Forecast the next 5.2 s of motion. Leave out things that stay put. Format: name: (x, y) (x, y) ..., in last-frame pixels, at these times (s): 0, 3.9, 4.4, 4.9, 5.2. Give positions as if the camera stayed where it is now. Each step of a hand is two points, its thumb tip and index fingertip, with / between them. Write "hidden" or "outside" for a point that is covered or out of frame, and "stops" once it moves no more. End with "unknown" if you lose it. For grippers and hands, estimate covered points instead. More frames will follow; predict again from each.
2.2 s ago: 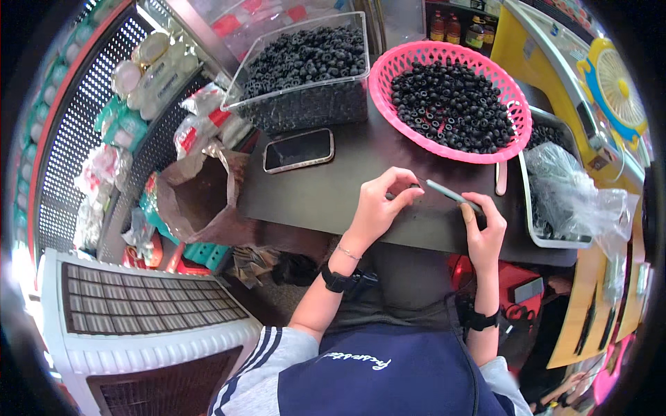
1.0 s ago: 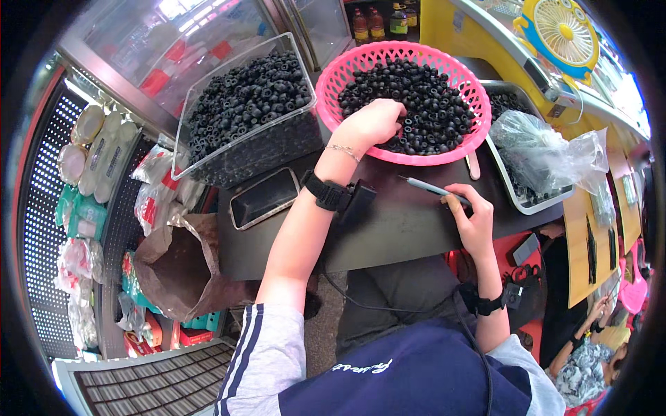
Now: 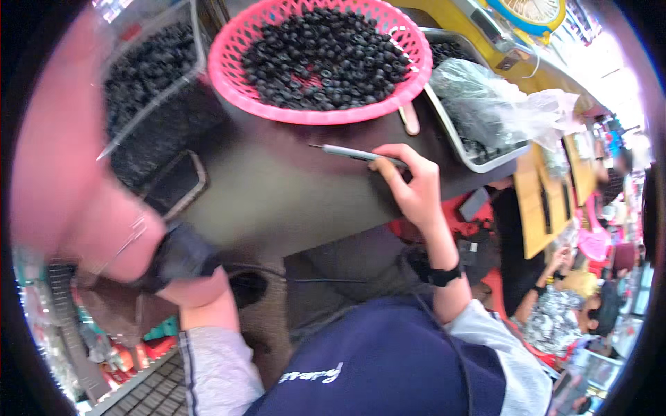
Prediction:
light blue utility knife: (359, 155) (374, 164) stops

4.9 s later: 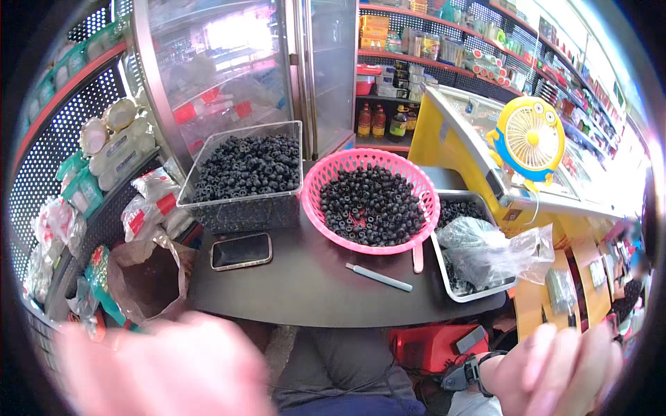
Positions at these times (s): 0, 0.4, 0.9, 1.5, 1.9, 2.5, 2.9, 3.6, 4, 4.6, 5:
light blue utility knife: (380, 278) (380, 278) (378, 272) (391, 270) (386, 277) (390, 274) (390, 282) (378, 276) (376, 277) (369, 277) (369, 279)
small black plastic cap: hidden hidden hidden hidden hidden (376, 204) (356, 270) (353, 258) (349, 257) (347, 263) (347, 266)

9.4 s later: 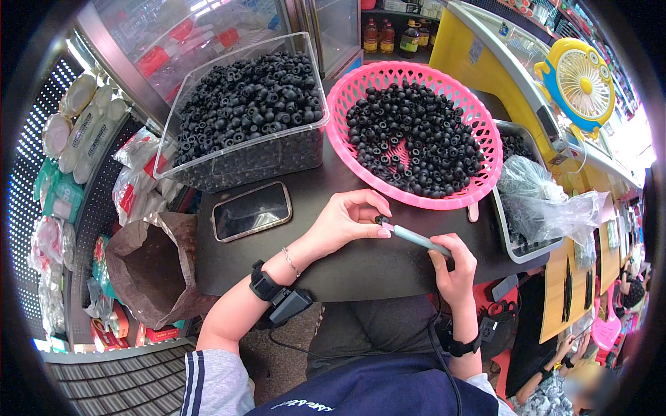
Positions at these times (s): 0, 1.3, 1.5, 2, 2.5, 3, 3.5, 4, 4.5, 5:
light blue utility knife: (419, 239) (421, 239) (421, 239) (420, 240) (420, 240) (422, 237) (421, 241) (419, 241) (429, 235) (433, 229)
left hand: (385, 236)/(386, 215) (381, 224)/(388, 212) (381, 228)/(387, 212) (383, 231)/(387, 216) (382, 231)/(382, 217) (385, 232)/(382, 219) (388, 238)/(400, 218) (389, 238)/(399, 223) (387, 225)/(395, 217) (338, 136)/(342, 119)
right hand: (430, 252)/(435, 240) (433, 251)/(439, 240) (432, 251)/(438, 240) (430, 253)/(436, 240) (430, 252)/(435, 240) (433, 251)/(436, 240) (437, 249)/(435, 246) (436, 248)/(433, 248) (443, 245)/(440, 244) (448, 240)/(445, 238)

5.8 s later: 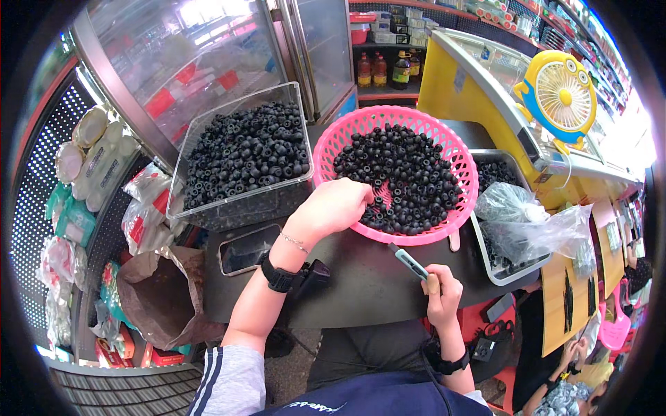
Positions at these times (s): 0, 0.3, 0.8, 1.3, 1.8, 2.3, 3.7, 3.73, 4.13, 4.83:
light blue utility knife: (414, 266) (412, 266) (411, 263) (410, 268) (407, 264) (400, 263) (401, 263) (402, 263) (403, 266) (400, 271)
small black plastic cap: hidden hidden (375, 194) (371, 261) (372, 253) (371, 248) (368, 249) (368, 248) (368, 254) (366, 259)
left hand: (360, 204)/(365, 200) (356, 208)/(363, 199) (369, 204)/(369, 188) (368, 262)/(378, 253) (367, 256)/(377, 248) (361, 247)/(374, 242) (367, 258)/(374, 245) (367, 258)/(374, 244) (371, 264)/(379, 242) (370, 272)/(376, 257)
right hand: (428, 273)/(426, 272) (427, 274)/(425, 272) (426, 273)/(425, 271) (410, 279)/(419, 275) (416, 276)/(414, 266) (417, 275)/(415, 262) (416, 275)/(416, 262) (416, 274)/(417, 262) (419, 275)/(418, 274) (416, 276)/(415, 276)

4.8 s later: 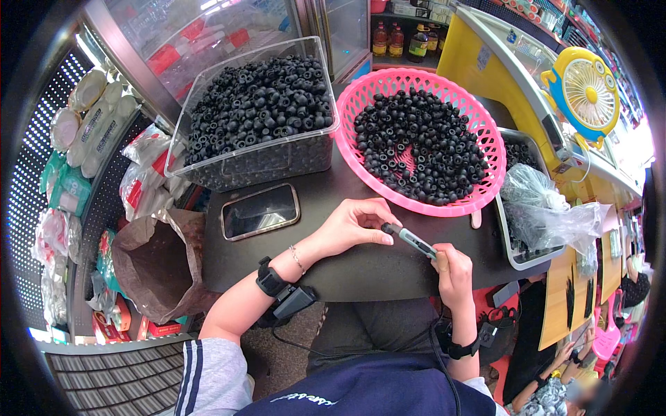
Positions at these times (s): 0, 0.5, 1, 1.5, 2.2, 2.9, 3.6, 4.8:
light blue utility knife: (419, 244) (436, 236) (427, 241) (424, 239) (429, 236) (421, 240) (465, 230) (476, 239)
left hand: (390, 243)/(398, 226) (393, 244)/(397, 228) (391, 233)/(400, 220) (388, 232)/(393, 215) (389, 230)/(395, 211) (389, 232)/(398, 216) (383, 225)/(386, 205) (421, 179)/(430, 164)
right hand: (436, 252)/(434, 252) (448, 250)/(446, 248) (439, 252)/(446, 245) (438, 250)/(445, 242) (444, 246)/(443, 245) (440, 247)/(438, 248) (480, 241)/(465, 241) (483, 256)/(467, 254)

